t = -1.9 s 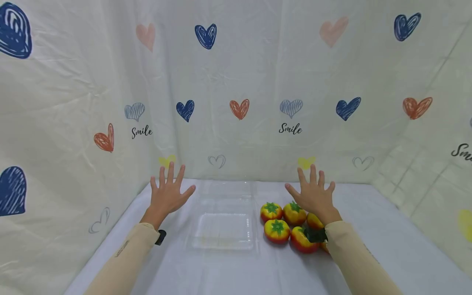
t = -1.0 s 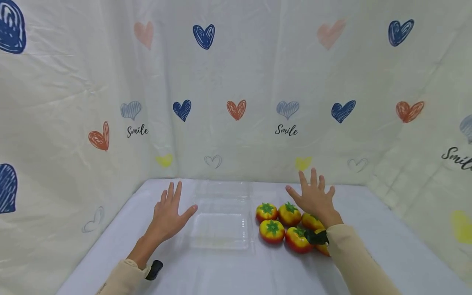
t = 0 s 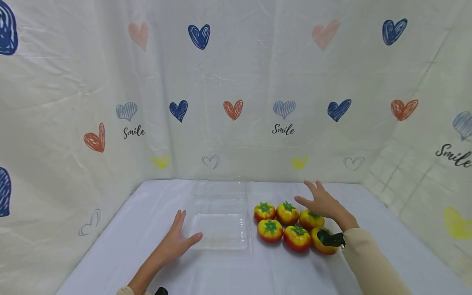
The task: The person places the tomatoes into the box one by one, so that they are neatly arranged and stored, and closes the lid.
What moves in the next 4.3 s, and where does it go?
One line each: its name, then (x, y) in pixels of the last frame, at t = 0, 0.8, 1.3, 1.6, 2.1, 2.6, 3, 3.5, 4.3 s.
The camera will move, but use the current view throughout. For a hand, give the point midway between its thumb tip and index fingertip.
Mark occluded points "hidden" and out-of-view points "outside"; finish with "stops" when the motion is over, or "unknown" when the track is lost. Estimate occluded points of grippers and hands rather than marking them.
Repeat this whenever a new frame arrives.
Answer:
red and yellow tomato: (311, 220) (310, 218) (311, 217) (314, 210) (301, 197) (276, 187) (249, 190) (225, 199) (203, 209)
right hand: (308, 192) (309, 218) (313, 217) (318, 207) (302, 193) (278, 185) (252, 187) (229, 198) (208, 210)

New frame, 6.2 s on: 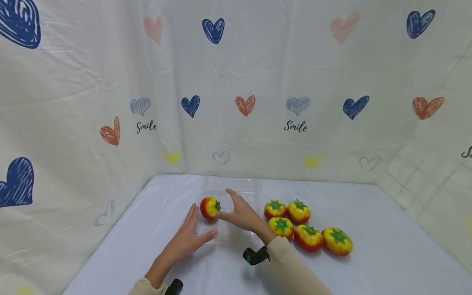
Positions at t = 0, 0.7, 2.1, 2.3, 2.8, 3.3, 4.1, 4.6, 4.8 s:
red and yellow tomato: (337, 242) (337, 242) (337, 242) (337, 242) (338, 240) (338, 238) (342, 226) (333, 211) (323, 208)
right hand: (227, 202) (256, 201) (331, 216) (333, 223) (334, 233) (334, 237) (343, 220) (335, 206) (326, 203)

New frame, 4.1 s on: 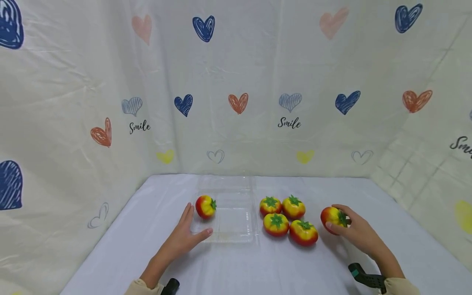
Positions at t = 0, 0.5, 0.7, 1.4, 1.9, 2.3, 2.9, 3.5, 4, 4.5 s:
red and yellow tomato: (334, 220) (325, 206) (315, 203) (265, 199) (238, 206) (223, 210) (213, 219) (209, 222) (204, 222) (204, 222)
right hand: (336, 215) (329, 201) (319, 198) (271, 196) (244, 203) (227, 208) (218, 220) (216, 222) (215, 221) (217, 225)

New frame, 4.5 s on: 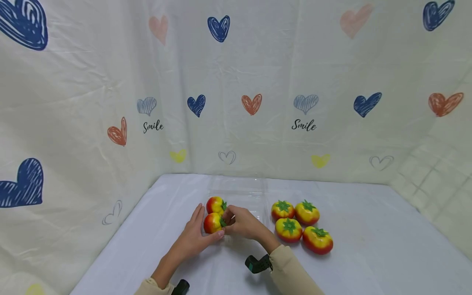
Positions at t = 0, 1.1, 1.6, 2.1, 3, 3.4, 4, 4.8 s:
red and yellow tomato: (307, 213) (307, 213) (307, 213) (306, 213) (305, 213) (305, 212) (307, 201) (282, 193)
right hand: (228, 227) (238, 212) (258, 200) (284, 193) (308, 208) (308, 211) (311, 200) (287, 190)

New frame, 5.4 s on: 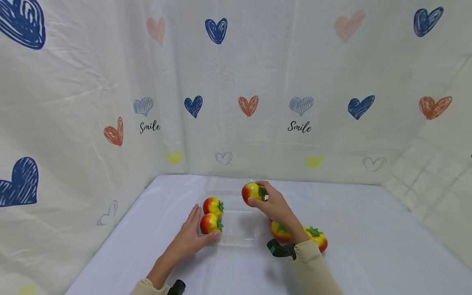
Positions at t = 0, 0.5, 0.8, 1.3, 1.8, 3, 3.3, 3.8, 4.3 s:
red and yellow tomato: (253, 194) (237, 201) (233, 203) (233, 208) stops
right hand: (257, 193) (242, 200) (238, 202) (237, 206) (238, 206) (239, 209) (238, 208) (242, 202) (253, 202)

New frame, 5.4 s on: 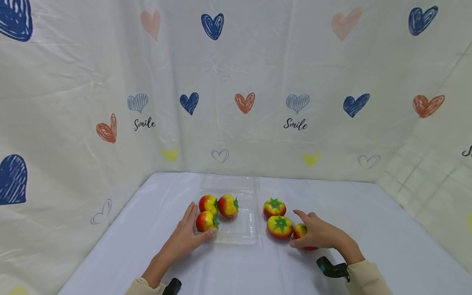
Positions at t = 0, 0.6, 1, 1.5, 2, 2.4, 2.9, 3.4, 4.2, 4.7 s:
red and yellow tomato: (306, 236) (309, 233) (310, 218) (295, 208) (279, 208) (258, 210) (238, 216) (228, 221) stops
right hand: (298, 227) (307, 234) (308, 217) (293, 208) (280, 207) (260, 208) (237, 213) (230, 220) stops

